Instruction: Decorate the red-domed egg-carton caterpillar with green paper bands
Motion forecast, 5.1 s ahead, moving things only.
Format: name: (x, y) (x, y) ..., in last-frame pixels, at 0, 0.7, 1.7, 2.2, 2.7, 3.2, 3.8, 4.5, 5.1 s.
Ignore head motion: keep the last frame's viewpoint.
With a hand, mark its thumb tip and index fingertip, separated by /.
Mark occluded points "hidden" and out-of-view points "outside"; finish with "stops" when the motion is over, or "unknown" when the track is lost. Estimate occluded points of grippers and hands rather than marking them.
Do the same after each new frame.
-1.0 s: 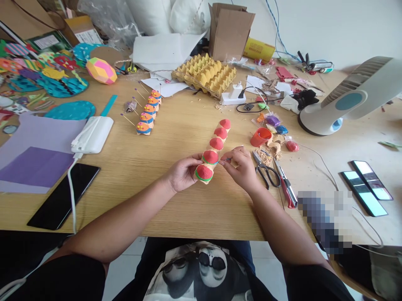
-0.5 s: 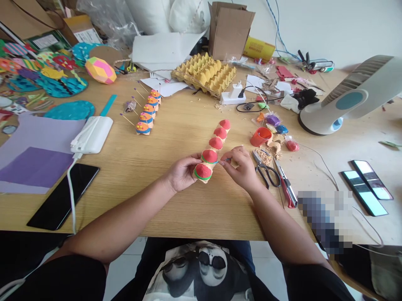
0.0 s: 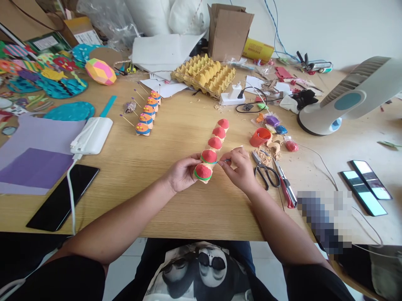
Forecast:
small blue sculpting tool: (222, 162) (213, 168) (218, 162) (236, 150) (235, 159) (230, 166) (227, 164) (224, 173) (220, 176)
plastic bag of green clay: hidden (240, 155) (240, 155) (239, 156) (222, 163) (220, 169) (216, 172) (217, 169) (216, 173)
left hand: (202, 160)/(209, 156) (203, 160)/(206, 153) (191, 147)/(188, 145) (199, 151)/(201, 151) (209, 164)/(209, 159) (211, 166)/(207, 165) (211, 169)/(207, 169) (209, 166)/(213, 163) (213, 173)/(215, 167)
right hand: (220, 161)/(222, 164) (205, 180)/(209, 161) (211, 171)/(217, 162) (233, 155)/(240, 156) (221, 165)/(231, 166) (217, 172)/(227, 172) (220, 171)/(226, 171) (212, 182)/(221, 173) (210, 183)/(212, 174)

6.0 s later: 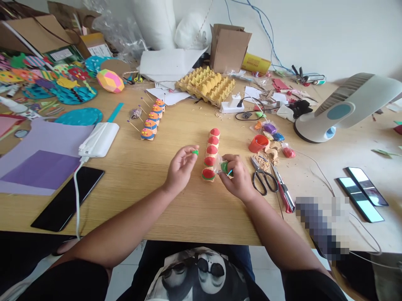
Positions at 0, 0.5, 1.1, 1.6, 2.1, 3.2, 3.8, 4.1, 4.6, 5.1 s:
small blue sculpting tool: (229, 172) (223, 176) (235, 165) (235, 156) (228, 184) (229, 174) (236, 164) (238, 168) (227, 177) (226, 178)
plastic bag of green clay: (224, 167) (217, 170) (221, 180) (236, 173) (252, 166) stops
small green clay piece forming a band: (195, 152) (205, 152) (206, 157) (206, 154) (217, 172) (212, 175) (204, 160) (207, 165) (212, 175) (212, 175)
left hand: (195, 154)/(195, 150) (210, 170)/(204, 153) (213, 172)/(206, 157) (192, 154)/(204, 155) (196, 161)/(217, 171) (211, 175)/(218, 170) (202, 163)/(203, 156) (210, 170)/(213, 162) (212, 175)/(215, 173) (210, 174)/(216, 172)
right hand: (219, 172)/(225, 172) (213, 176)/(220, 176) (220, 168)/(230, 171) (238, 159)/(237, 161) (214, 176)/(213, 167) (213, 175)/(213, 175) (223, 161)/(219, 162) (226, 160)/(223, 175) (215, 173)/(214, 184) (212, 176)/(211, 180)

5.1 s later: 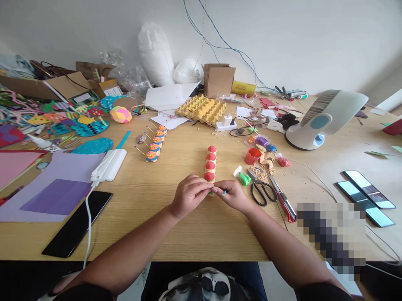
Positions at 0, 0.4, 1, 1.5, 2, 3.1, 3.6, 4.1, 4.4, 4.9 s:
right hand: (211, 190)/(211, 195) (213, 186)/(212, 190) (211, 187)/(212, 195) (216, 183)/(214, 195) (216, 182)/(213, 193) (214, 188)/(212, 194) stops

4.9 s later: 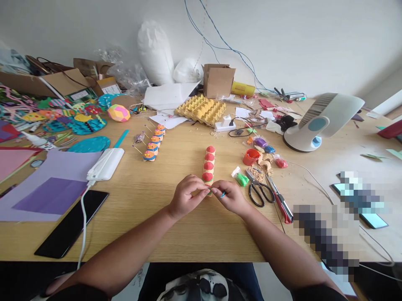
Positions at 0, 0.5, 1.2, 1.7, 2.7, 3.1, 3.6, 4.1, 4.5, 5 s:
small blue sculpting tool: (223, 194) (222, 195) (223, 194) (225, 192) (226, 182) (222, 184) (218, 184) stops
small green clay piece forming a band: (209, 188) (209, 188) (209, 185) (208, 186) (209, 178) (208, 181) stops
left hand: (208, 190)/(209, 191) (205, 187)/(205, 191) (203, 184)/(203, 190) (201, 183)/(202, 193) (203, 178)/(203, 178) (202, 178)/(202, 180) (202, 179)/(202, 182) stops
right hand: (211, 189)/(211, 194) (211, 189)/(209, 191) (212, 186)/(211, 188) (215, 183)/(214, 192) (213, 179)/(215, 182) (213, 183)/(213, 183) (213, 184)/(213, 185) (212, 184)/(214, 185) (214, 184)/(214, 184) (217, 184)/(214, 183)

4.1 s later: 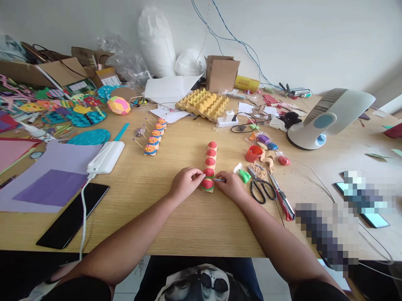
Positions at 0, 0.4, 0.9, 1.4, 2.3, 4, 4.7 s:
small blue sculpting tool: (219, 179) (219, 179) (220, 178) (218, 177) (219, 175) hidden (225, 173)

